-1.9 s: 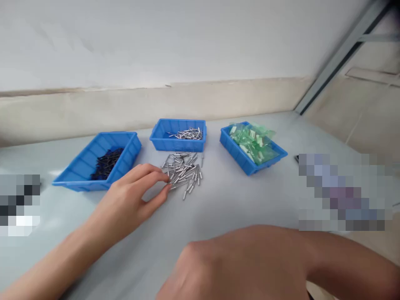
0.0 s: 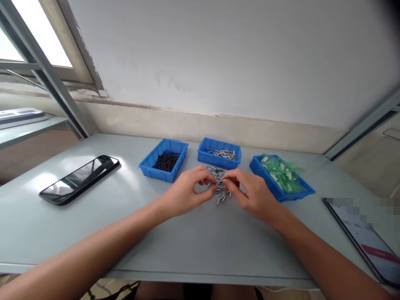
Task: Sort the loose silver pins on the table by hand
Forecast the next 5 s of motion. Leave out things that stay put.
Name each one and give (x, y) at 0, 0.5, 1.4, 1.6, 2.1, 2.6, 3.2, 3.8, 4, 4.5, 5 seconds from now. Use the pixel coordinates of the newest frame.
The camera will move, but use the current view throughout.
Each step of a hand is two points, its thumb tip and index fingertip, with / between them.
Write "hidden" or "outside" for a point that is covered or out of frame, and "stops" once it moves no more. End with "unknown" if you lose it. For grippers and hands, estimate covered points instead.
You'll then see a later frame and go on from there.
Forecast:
silver pin: (220, 181) (216, 183) (216, 180) (216, 183) (219, 187) (216, 182) (218, 177) (215, 188) (215, 180) (218, 178) (214, 181)
left hand: (214, 189)/(215, 189) (215, 185)/(217, 183) (212, 182)/(214, 184) (212, 183)/(214, 185) (217, 193)/(219, 196) (212, 181)/(215, 180) (211, 180)/(214, 179) (215, 192)/(219, 193) (215, 185)/(222, 181) (214, 182)/(219, 180) (210, 186)/(215, 184)
right hand: (226, 185)/(223, 185) (219, 192)/(218, 194) (220, 186)/(216, 186) (220, 190)/(219, 192) (224, 188)/(221, 188) (221, 189)/(219, 189) (226, 184)/(225, 184) (220, 196)/(216, 187) (220, 190)/(219, 179) (226, 183)/(221, 183) (221, 185)/(217, 185)

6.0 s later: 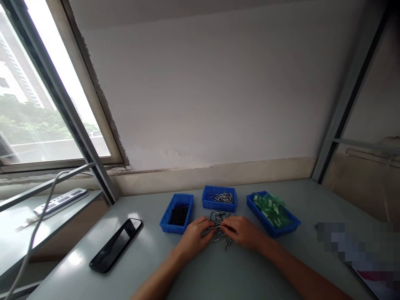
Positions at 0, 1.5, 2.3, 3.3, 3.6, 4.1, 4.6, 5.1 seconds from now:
right hand: (223, 228)/(222, 232) (224, 231)/(222, 235) (221, 237)/(218, 229) (224, 232)/(220, 230) (220, 227)/(220, 227) (220, 228)/(216, 226) (220, 227)/(217, 226) (220, 228)/(214, 224)

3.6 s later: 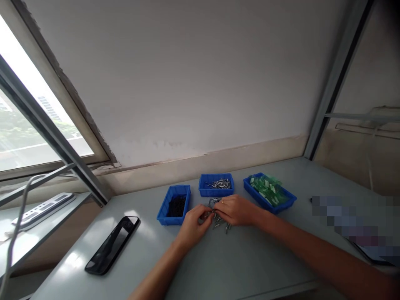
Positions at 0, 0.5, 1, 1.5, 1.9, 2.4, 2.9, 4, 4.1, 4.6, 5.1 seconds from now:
left hand: (212, 213)/(213, 213) (210, 213)/(211, 215) (210, 211)/(211, 211) (211, 212)/(213, 213) (208, 206)/(209, 206) (214, 215)/(216, 207) (208, 215)/(210, 217) (210, 211)/(212, 209) (210, 210)/(211, 209) (211, 211)/(212, 213) (213, 215)/(213, 219)
right hand: (218, 212)/(218, 212) (217, 214)/(213, 212) (217, 212)/(215, 211) (217, 213)/(211, 210) (220, 205)/(215, 206) (225, 193)/(221, 189) (222, 205)/(217, 203) (219, 206)/(217, 206) (219, 207)/(217, 207) (215, 216)/(219, 220) (220, 213)/(211, 210)

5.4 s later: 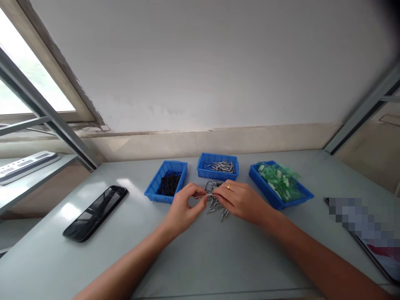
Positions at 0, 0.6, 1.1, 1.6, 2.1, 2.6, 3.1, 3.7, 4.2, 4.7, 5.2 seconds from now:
silver pin: (209, 195) (209, 195) (208, 203) (211, 196) (211, 205) (208, 196) (211, 197) (209, 209) (211, 194) stops
left hand: (207, 197)/(207, 201) (206, 196)/(207, 199) (208, 208)/(207, 211) (209, 201)/(211, 202) (212, 209)/(214, 212) (206, 198)/(207, 199) (208, 199)/(208, 199) (209, 212)/(211, 216) (210, 197)/(213, 197) (211, 198)/(215, 196) (208, 195)/(208, 198)
right hand: (217, 198)/(214, 198) (214, 202)/(213, 204) (216, 204)/(208, 204) (215, 203)/(215, 205) (216, 207)/(214, 208) (213, 201)/(213, 204) (214, 204)/(215, 206) (213, 210)/(210, 213) (217, 201)/(212, 194) (218, 198)/(215, 197) (220, 198)/(219, 200)

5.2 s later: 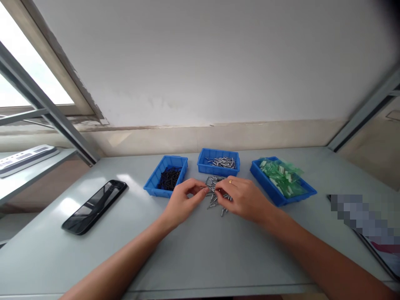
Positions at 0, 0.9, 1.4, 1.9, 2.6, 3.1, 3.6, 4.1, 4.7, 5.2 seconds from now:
left hand: (208, 189)/(208, 192) (206, 188)/(208, 190) (207, 190)/(207, 193) (205, 187)/(206, 188) (207, 188)/(209, 191) (202, 183)/(204, 184) (212, 206)/(214, 198) (208, 198)/(209, 200) (210, 195)/(212, 196) (208, 193)/(209, 193)
right hand: (219, 192)/(218, 194) (221, 187)/(217, 186) (214, 198)/(213, 199) (221, 189)/(218, 188) (224, 185)/(221, 184) (219, 200)/(214, 194) (227, 176)/(224, 161) (220, 190)/(216, 188) stops

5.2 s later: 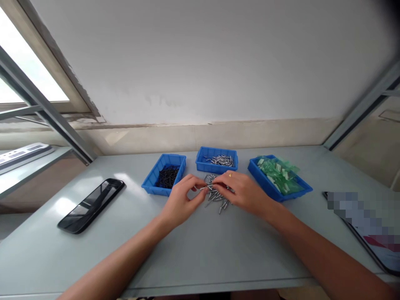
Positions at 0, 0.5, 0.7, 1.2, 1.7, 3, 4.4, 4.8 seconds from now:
left hand: (207, 191)/(208, 191) (208, 192)/(209, 192) (206, 190)/(208, 189) (209, 200)/(211, 202) (205, 189)/(204, 190) (208, 195)/(207, 196) (207, 190)/(207, 189) (208, 191)/(208, 191)
right hand: (217, 189)/(213, 187) (212, 197)/(213, 201) (216, 192)/(214, 193) (215, 196)/(210, 196) (216, 190)/(213, 190) (216, 191)/(213, 191) (214, 190)/(210, 188) (213, 193)/(212, 194)

